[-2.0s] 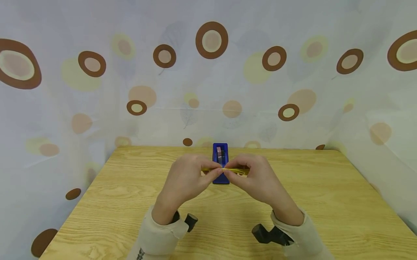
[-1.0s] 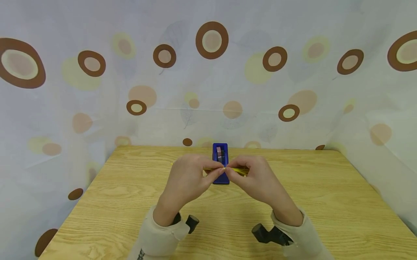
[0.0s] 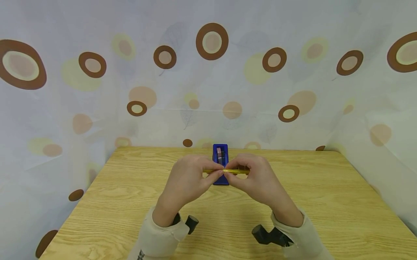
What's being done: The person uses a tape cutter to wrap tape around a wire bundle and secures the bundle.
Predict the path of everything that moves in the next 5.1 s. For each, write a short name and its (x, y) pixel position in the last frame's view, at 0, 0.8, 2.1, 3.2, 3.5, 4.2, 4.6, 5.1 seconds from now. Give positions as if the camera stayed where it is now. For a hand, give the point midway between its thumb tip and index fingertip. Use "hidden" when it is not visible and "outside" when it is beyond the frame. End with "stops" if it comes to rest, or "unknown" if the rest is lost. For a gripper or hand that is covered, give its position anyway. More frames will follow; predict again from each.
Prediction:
left hand: (228, 170) (228, 170) (227, 169) (223, 172) (222, 172) (218, 170) stops
right hand: (229, 171) (229, 171) (227, 171) (231, 173) (232, 173) (236, 171) (239, 170) (241, 170)

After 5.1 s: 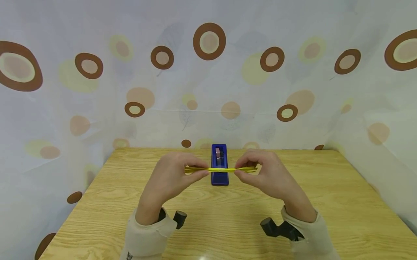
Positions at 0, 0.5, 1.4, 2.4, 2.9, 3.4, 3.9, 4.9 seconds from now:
yellow wire bundle: (220, 170) (222, 171) (221, 183) (220, 194) (219, 198) (218, 203) (218, 206) (217, 208)
left hand: (214, 170) (215, 171) (215, 181) (214, 192) (213, 195) (212, 199) (211, 203) (209, 206)
right hand: (239, 170) (239, 171) (236, 182) (234, 193) (234, 196) (235, 199) (235, 203) (235, 204)

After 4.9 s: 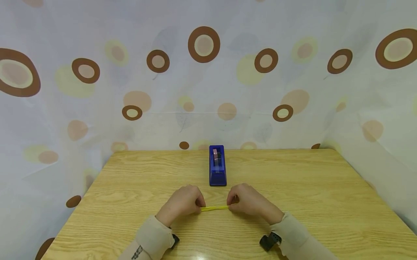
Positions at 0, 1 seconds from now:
left hand: (207, 206) (213, 197)

